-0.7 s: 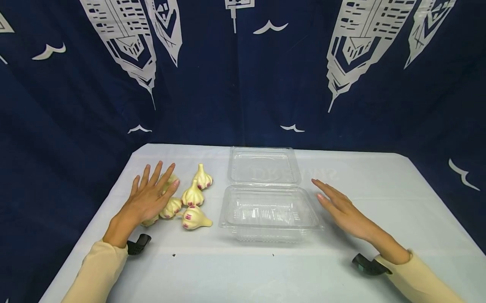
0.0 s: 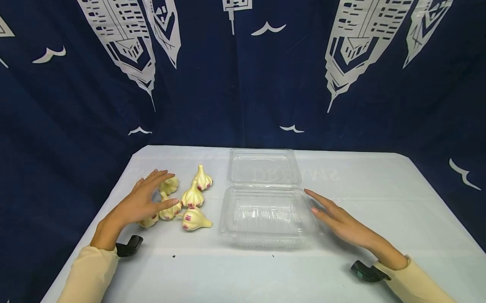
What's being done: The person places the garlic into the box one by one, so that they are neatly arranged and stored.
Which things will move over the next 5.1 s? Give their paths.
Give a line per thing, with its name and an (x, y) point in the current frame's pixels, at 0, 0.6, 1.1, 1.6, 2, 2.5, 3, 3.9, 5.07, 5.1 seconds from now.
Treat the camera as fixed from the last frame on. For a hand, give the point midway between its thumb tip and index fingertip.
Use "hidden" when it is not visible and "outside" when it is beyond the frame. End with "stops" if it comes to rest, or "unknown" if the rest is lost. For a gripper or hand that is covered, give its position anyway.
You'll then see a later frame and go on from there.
garlic bulb: (170, 210) (170, 210) (170, 210) (170, 210) (170, 207) (169, 206) (162, 193) (188, 186) (259, 194) (261, 194)
left hand: (181, 188) (174, 196) (174, 199) (174, 200) (178, 204) (179, 207) (171, 190) (197, 186) (269, 193) (271, 193)
right hand: (314, 200) (314, 207) (314, 210) stops

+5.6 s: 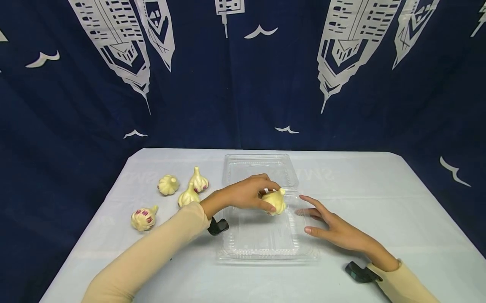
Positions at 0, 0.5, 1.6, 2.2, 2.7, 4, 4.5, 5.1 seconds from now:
garlic bulb: (274, 202) (283, 206) (284, 213) stops
left hand: (284, 203) (293, 208) (292, 207) (290, 200) (273, 189) (208, 182) (202, 191) (199, 196)

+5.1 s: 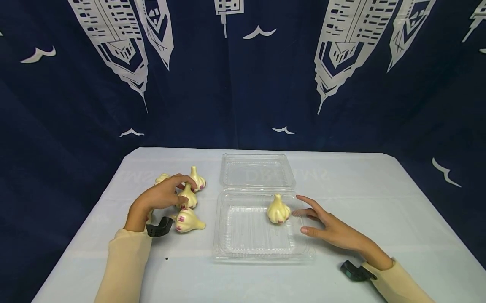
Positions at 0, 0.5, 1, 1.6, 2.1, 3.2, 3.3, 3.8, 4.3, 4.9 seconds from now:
garlic bulb: (188, 199) (187, 198) (187, 199) (189, 194) (199, 193) (243, 199) (246, 200) (257, 204) (260, 209) (261, 216)
left hand: (197, 196) (196, 197) (197, 199) (199, 196) (209, 195) (254, 202) (256, 203) (268, 206) (270, 212) (271, 219)

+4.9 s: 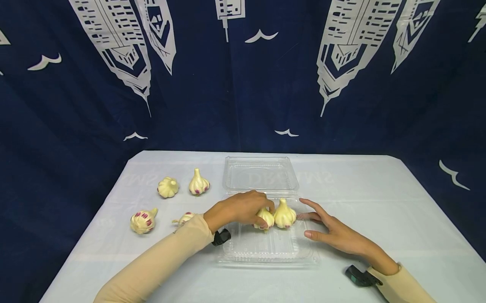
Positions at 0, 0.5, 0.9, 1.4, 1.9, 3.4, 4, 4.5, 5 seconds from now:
left hand: (274, 222) (275, 216) (273, 208) (266, 200) (240, 184) (211, 180) (211, 184) (212, 186) (215, 182)

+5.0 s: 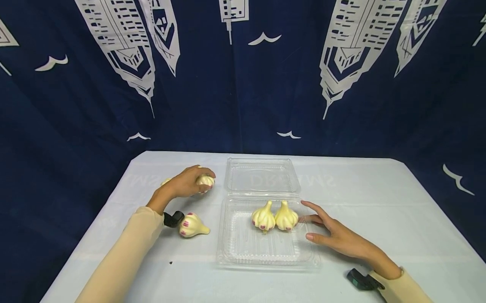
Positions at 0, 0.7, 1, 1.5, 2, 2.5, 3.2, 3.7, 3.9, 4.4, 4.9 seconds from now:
garlic bulb: (205, 181) (224, 190) (237, 195) (259, 208) (277, 222) (288, 234) (294, 243) (295, 245) (295, 245) (295, 246) (291, 244)
left hand: (217, 183) (235, 193) (248, 197) (269, 207) (287, 223) (299, 234) (300, 244) (301, 246) (301, 246) (302, 247) (292, 240)

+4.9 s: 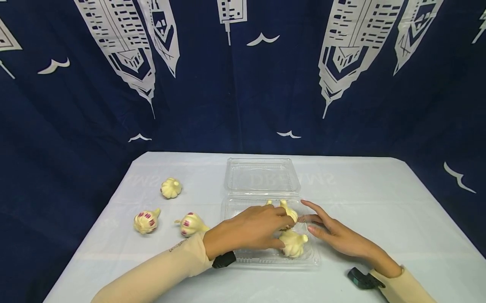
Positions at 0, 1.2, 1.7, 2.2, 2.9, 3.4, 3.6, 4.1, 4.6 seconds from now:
garlic bulb: (192, 225) (192, 225) (194, 224) (193, 219) (195, 208) (202, 204) (204, 204) (210, 206) (220, 211)
left hand: (292, 238) (208, 223) (206, 227) (204, 222) (207, 211) (216, 206) (218, 207) (224, 209) (235, 212)

